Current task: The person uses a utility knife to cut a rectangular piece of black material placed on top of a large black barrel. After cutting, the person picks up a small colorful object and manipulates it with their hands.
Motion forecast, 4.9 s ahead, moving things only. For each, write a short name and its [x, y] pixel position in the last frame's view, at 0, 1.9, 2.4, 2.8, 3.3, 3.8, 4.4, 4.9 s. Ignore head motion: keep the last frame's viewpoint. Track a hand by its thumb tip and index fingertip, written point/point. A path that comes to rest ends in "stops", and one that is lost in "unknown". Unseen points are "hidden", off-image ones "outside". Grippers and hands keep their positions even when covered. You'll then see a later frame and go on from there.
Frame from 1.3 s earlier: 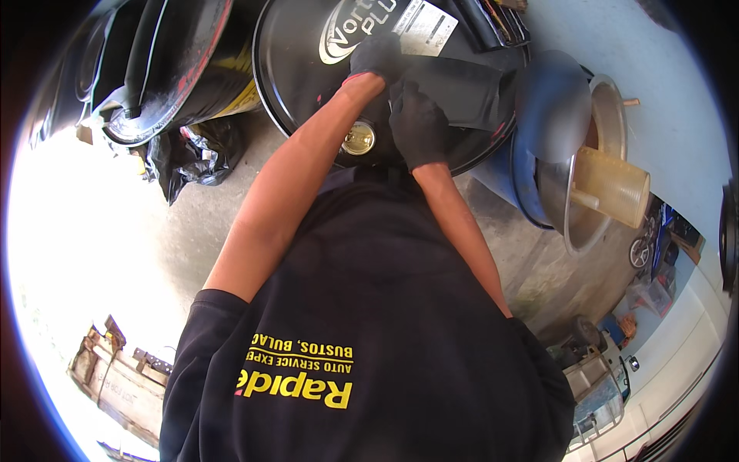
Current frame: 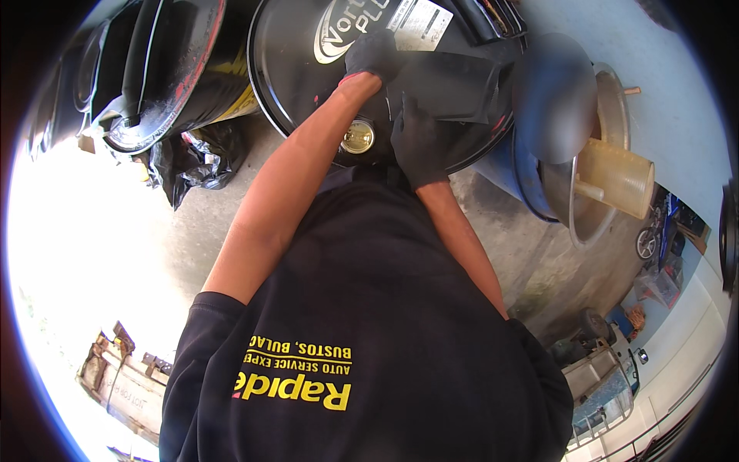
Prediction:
small utility knife: [404, 103] hidden [414, 94] [400, 89] [396, 88] [395, 87] [391, 92] [395, 98]
right hand: [403, 114]/[405, 99] [406, 139]/[409, 131] [414, 99]/[420, 98] [400, 92]/[403, 85] [395, 93]/[399, 82] [393, 92]/[397, 82] [390, 94]/[396, 91] [393, 103]/[398, 97]

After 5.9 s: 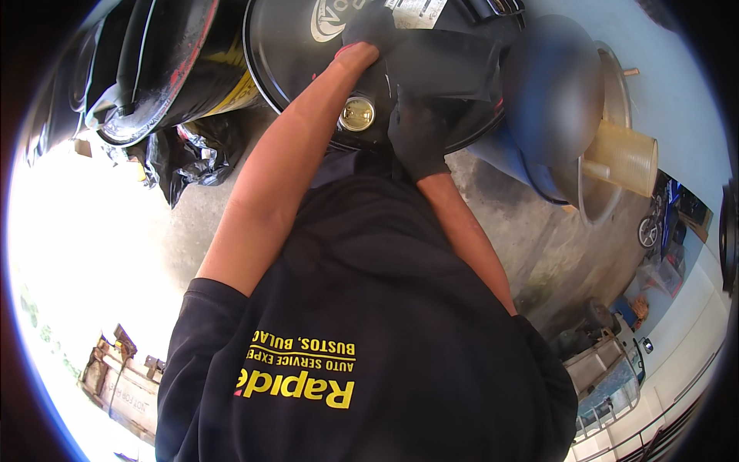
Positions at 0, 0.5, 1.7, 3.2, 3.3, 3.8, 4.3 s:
black rectangular sheet: [442, 65] [441, 64] [441, 64] [417, 71] stops
small utility knife: [398, 98] [399, 105] [409, 111] [436, 45] stops
left hand: [408, 35]/[391, 27] [408, 35]/[390, 26] [403, 34]/[386, 26] [408, 69]/[411, 50] stops
right hand: [397, 106]/[400, 86] [398, 114]/[401, 94] [411, 116]/[417, 105] [439, 49]/[440, 41] stops

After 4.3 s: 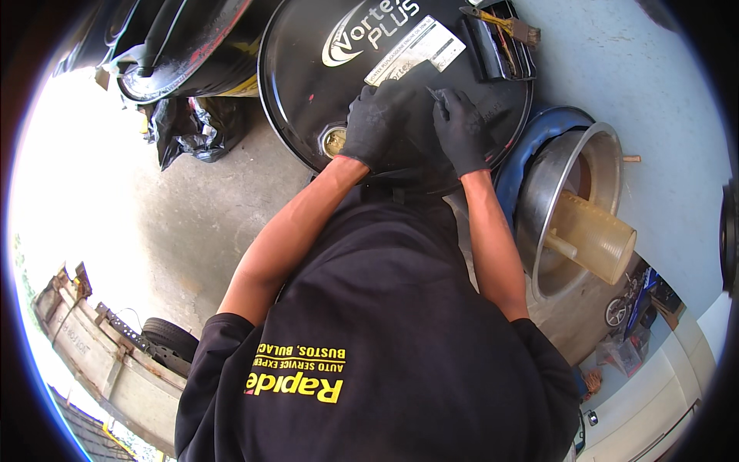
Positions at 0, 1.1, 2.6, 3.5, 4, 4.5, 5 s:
black rectangular sheet: [413, 117] [414, 117] [417, 119] [446, 102] stops
small utility knife: [436, 97] [433, 94] [460, 110] [423, 99] [422, 101] stops
left hand: [404, 113]/[412, 94] [402, 114]/[416, 94] [401, 116]/[405, 91] [397, 107]/[405, 78] [399, 107]/[405, 79] stops
right hand: [439, 102]/[440, 96] [438, 105]/[435, 98] [457, 119]/[460, 111] [421, 104]/[425, 99] stops

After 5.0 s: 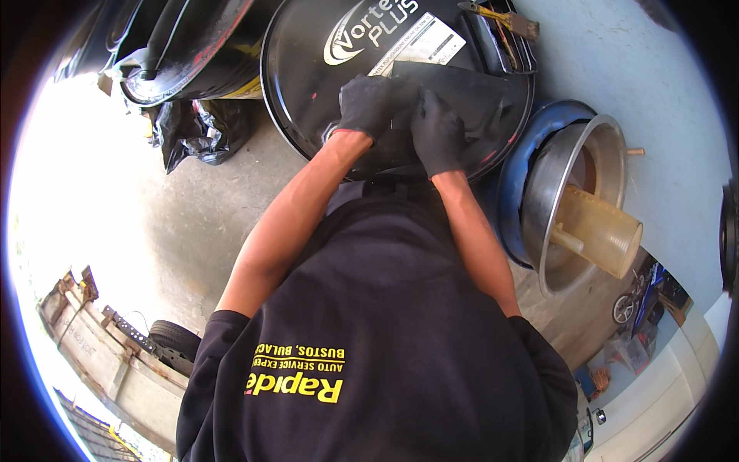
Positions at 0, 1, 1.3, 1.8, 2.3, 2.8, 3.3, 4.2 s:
small utility knife: [421, 100] [420, 110] [421, 116] [421, 127] [420, 136] [430, 137] [426, 98] [414, 91]
right hand: [420, 104]/[423, 95] [419, 117]/[422, 104] [417, 123]/[421, 110] [419, 134]/[422, 120] [419, 145]/[422, 135] [429, 139]/[431, 133] [423, 100]/[425, 94] [412, 93]/[414, 89]

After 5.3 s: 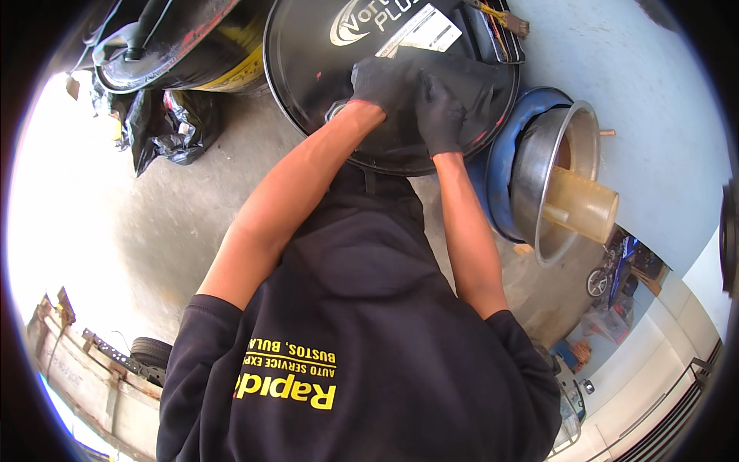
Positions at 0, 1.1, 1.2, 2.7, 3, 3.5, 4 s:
small utility knife: [425, 84] [421, 85] [421, 84] [419, 125] [418, 130] [431, 88] [423, 88]
right hand: [423, 84]/[425, 78] [421, 87]/[423, 86] [422, 86]/[424, 85] [417, 127]/[422, 115] [415, 135]/[421, 123] [428, 89]/[429, 84] [420, 88]/[422, 79]

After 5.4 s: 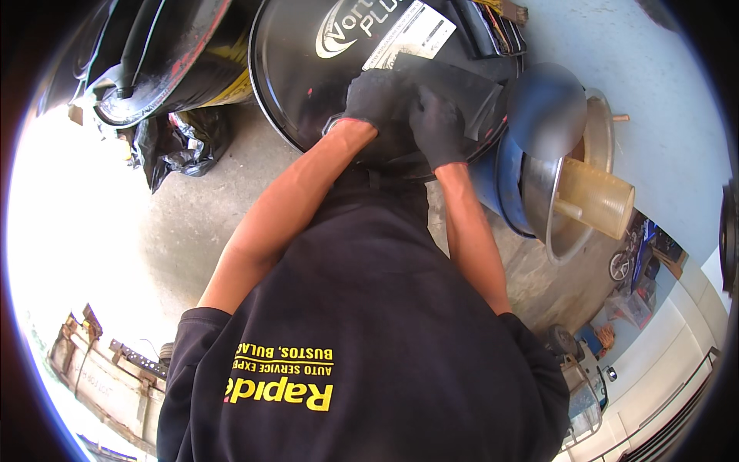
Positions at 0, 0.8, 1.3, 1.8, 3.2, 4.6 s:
small utility knife: [418, 98] [411, 118] [406, 132] [419, 133] [408, 96] [404, 91]
left hand: [409, 83]/[401, 81] [402, 89]/[395, 85] [402, 88]/[402, 72] [396, 81]/[398, 71] [402, 78]/[399, 66] [392, 78]/[387, 78]
right hand: [416, 99]/[418, 91] [408, 116]/[413, 114] [405, 137]/[412, 120] [419, 141]/[422, 136] [406, 90]/[409, 90] [396, 90]/[406, 93]

